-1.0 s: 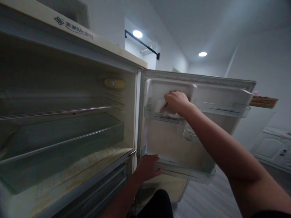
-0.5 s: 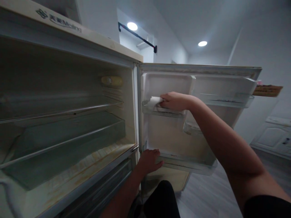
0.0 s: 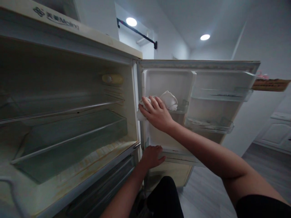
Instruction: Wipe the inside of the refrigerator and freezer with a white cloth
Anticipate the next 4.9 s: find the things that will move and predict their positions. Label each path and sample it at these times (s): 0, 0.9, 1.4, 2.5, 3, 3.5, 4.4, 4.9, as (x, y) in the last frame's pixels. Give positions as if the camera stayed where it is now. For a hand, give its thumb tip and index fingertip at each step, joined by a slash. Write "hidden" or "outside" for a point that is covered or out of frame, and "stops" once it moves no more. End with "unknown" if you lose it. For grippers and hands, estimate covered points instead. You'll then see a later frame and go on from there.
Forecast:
white cloth: (163, 102) (162, 103) (174, 112) (166, 164) (160, 176) (148, 192) (188, 126) (213, 85)
left hand: (165, 157)/(162, 151) (165, 158)/(162, 151) (165, 156)/(163, 149) (158, 158)/(156, 165) (152, 156)/(153, 158) (168, 176)/(171, 174) (166, 168)/(171, 157) (168, 154)/(166, 148)
right hand: (146, 114)/(138, 107) (144, 109)/(141, 100) (180, 113)/(174, 102) (168, 156)/(167, 159) (167, 160)/(165, 159) (154, 173)/(149, 176) unknown

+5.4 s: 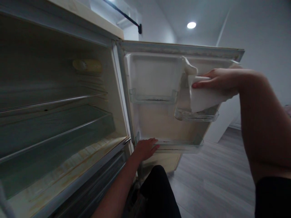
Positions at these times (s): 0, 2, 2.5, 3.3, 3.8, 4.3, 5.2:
white cloth: (202, 94) hidden (198, 72) (197, 76) (214, 96) (195, 92) (188, 107)
left hand: (158, 146)/(157, 141) (159, 143)/(158, 140) (159, 146)/(158, 140) (156, 155)/(154, 144) (157, 153)/(156, 143) (160, 151)/(158, 140) (157, 153)/(155, 143)

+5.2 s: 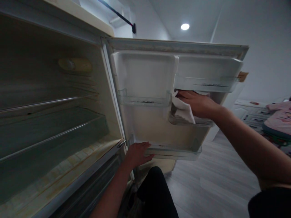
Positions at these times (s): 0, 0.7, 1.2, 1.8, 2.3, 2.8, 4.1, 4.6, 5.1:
white cloth: (183, 108) (189, 108) (186, 116) (194, 109) (184, 115) hidden (138, 111) (154, 119) hidden
left hand: (153, 155)/(151, 145) (152, 155)/(149, 146) (150, 156)/(148, 147) (155, 151)/(151, 144) (155, 151)/(150, 146) (156, 149)/(152, 144) (156, 151)/(151, 145) stops
right hand: (182, 110)/(174, 104) (192, 108)/(191, 109) (190, 127)/(188, 131) (189, 124)/(182, 113) (179, 132)/(173, 125) unknown

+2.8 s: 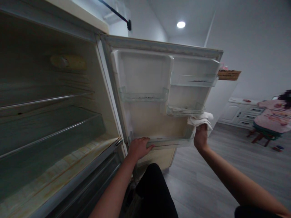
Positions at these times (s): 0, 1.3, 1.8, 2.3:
white cloth: hidden (135, 109) (151, 116) hidden
white refrigerator door with clear shelves: (161, 94) (168, 96) stops

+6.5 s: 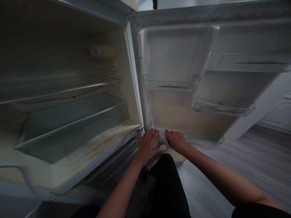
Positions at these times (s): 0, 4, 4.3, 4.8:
white cloth: (163, 139) hidden outside outside
white refrigerator door with clear shelves: (198, 80) hidden (52, 83) (39, 93)

